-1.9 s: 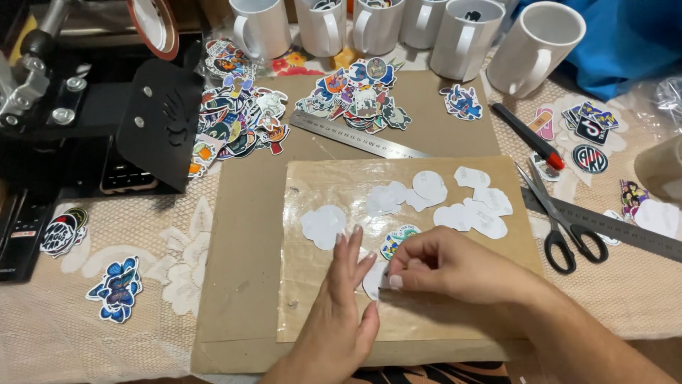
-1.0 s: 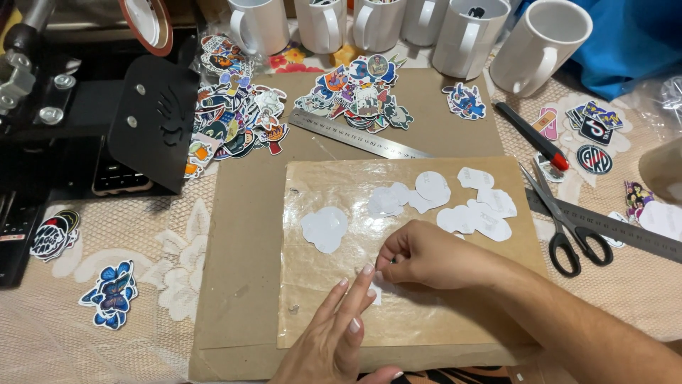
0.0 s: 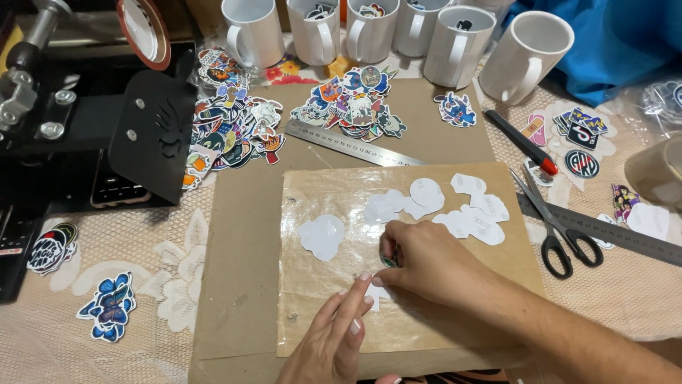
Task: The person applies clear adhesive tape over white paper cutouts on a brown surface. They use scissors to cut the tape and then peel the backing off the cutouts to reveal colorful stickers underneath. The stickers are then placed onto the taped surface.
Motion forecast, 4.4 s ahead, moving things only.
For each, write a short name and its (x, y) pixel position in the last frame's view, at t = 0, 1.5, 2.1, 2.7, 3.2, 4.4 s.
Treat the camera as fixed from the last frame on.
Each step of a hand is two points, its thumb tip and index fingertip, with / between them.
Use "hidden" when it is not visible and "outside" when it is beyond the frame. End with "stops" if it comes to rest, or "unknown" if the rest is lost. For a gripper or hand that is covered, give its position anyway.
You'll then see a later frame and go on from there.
green and white sticker cutout: (401, 246) (401, 246) (395, 257) (398, 259) (403, 249) (421, 289)
left hand: (398, 381)/(359, 322) (362, 310)/(309, 240) (359, 298)/(308, 234) (353, 302)/(368, 261) (359, 326)/(384, 295) (402, 297)/(410, 296)
right hand: (378, 279)/(392, 263) (403, 319)/(406, 283) (415, 262)/(421, 253) (416, 273)/(416, 245) (415, 258)/(423, 254) (427, 308)/(427, 282)

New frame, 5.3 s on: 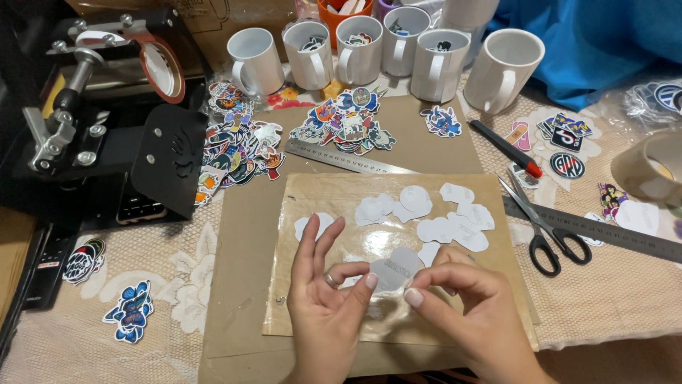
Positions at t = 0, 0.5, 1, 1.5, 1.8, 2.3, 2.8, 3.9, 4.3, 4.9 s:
green and white sticker cutout: (393, 270) (392, 272) (387, 269) (374, 274) (375, 221) (368, 216) stops
long yellow and blue sticker cutout: (378, 269) (378, 269) (378, 269) (378, 269) (378, 269) (378, 269) (378, 269) (408, 344) (377, 301) (381, 309)
left hand: (373, 276)/(313, 220) (372, 287)/(295, 229) (370, 290)/(288, 239) (357, 272)/(273, 218) (316, 298)/(287, 215) (318, 321)/(305, 223) (347, 284)/(309, 237) (402, 365)/(401, 347) (366, 310)/(365, 287) (371, 316)/(372, 283)
right hand: (408, 294)/(410, 298) (398, 286)/(403, 291) (389, 281)/(409, 265) (389, 280)/(394, 294) (387, 221)/(390, 218) (378, 270)/(366, 257) (416, 263)/(413, 256) (468, 240)/(464, 225) (433, 257)/(432, 261) (380, 313)/(390, 329)

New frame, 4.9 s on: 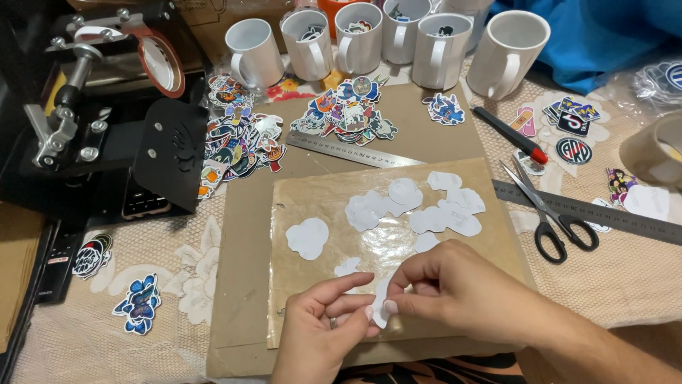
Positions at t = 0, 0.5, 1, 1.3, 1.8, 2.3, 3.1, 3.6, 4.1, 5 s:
long yellow and blue sticker cutout: (382, 303) (377, 301) (378, 300) (371, 294) (379, 307) (384, 323) (376, 314) (371, 307) (364, 303) (372, 294)
left hand: (374, 310)/(374, 277) (367, 309)/(364, 274) (363, 312)/(359, 269) (389, 308)/(359, 258) (365, 302)/(360, 261) (371, 325)/(350, 273) (365, 324)/(335, 273) (370, 321)/(338, 274) (361, 299)/(337, 256) (367, 300)/(356, 272)
right hand: (382, 307)/(392, 323) (386, 300)/(392, 305) (388, 279)/(394, 293) (385, 282)/(392, 301) (394, 288)/(399, 305) (397, 344)/(392, 315) (389, 327)/(392, 299) (381, 307)/(386, 311) (399, 305)/(407, 316) (383, 300)/(387, 297)

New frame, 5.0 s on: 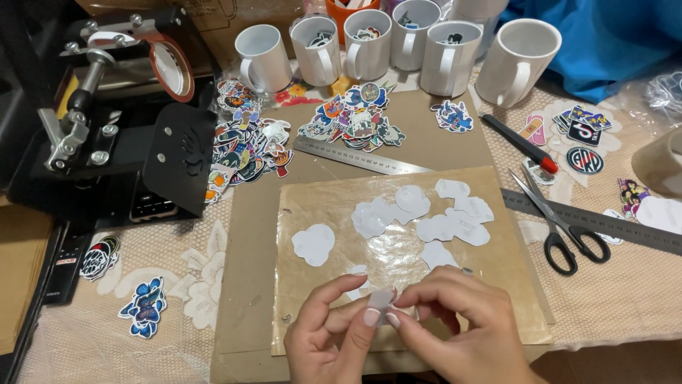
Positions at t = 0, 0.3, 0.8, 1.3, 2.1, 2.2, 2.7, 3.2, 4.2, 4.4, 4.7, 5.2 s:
small scrap of clear tape: hidden hidden hidden hidden hidden hidden hidden hidden (404, 377) (403, 371) (404, 366) (405, 357)
left hand: (375, 310)/(364, 281) (375, 308)/(364, 278) (371, 302)/(377, 303) (366, 294)/(374, 304) (377, 312)/(378, 305) (377, 311)/(378, 307) (373, 305)/(378, 307) (371, 294)/(376, 303) (400, 350)/(407, 374) (402, 362)/(400, 364) (401, 351)/(391, 344) (404, 356)/(387, 302)
right hand: (392, 310)/(396, 307) (388, 312)/(393, 305) (391, 312)/(395, 312) (414, 332)/(392, 326) (386, 317)/(404, 320) (386, 320)/(404, 307) (397, 334)/(398, 328) (429, 342)/(407, 347) (494, 379)/(485, 378) outside (465, 381)/(425, 374) (428, 365)/outside

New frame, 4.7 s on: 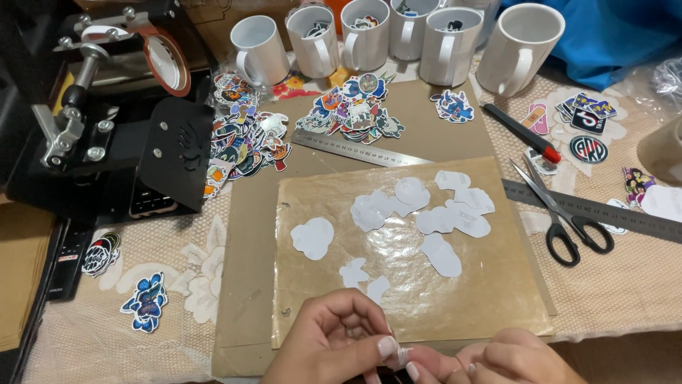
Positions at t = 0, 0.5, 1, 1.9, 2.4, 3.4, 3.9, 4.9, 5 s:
small scrap of clear tape: (401, 356) (401, 347) (389, 331) (388, 322) (382, 320) (378, 335) (373, 339) hidden hidden
left hand: (396, 341)/(386, 335) (398, 346)/(383, 293) (388, 329)/(352, 288) (378, 315)/(345, 275) (373, 316)/(341, 275) (374, 368)/(379, 353) (371, 360)/(374, 345) outside/(372, 313) outside/(372, 313)
right hand: (462, 371)/(422, 364) (424, 355)/(451, 376) (433, 334)/(444, 304) (409, 364)/(416, 371) (425, 303)/(441, 325) (385, 329)/(383, 333) (377, 343)/(373, 334) (368, 300)/(377, 307) (367, 300)/(376, 307)

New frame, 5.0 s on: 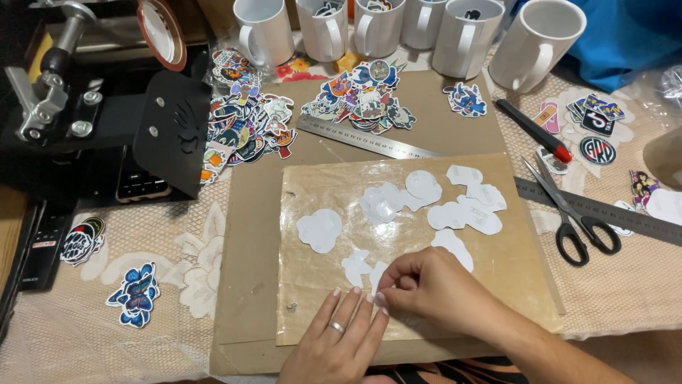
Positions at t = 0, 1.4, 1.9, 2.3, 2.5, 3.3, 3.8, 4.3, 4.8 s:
wide roll of clear packing tape: (664, 159) (664, 159) (664, 159) (664, 159) (670, 155) outside outside (491, 223) (477, 235)
left hand: outside/(383, 310) (398, 381)/(387, 311) (389, 361)/(385, 310) (377, 309)/(390, 285) (367, 306)/(352, 275) (341, 240)/(342, 232) (344, 236)/(350, 218) (464, 265)/(456, 207) (436, 264)/(425, 256)
right hand: (378, 296)/(387, 304) (385, 294)/(404, 266) (384, 274)/(401, 267) (476, 248)/(486, 226) (594, 220)/(614, 197) outside outside (487, 257)/(478, 262) (494, 264)/(470, 271)

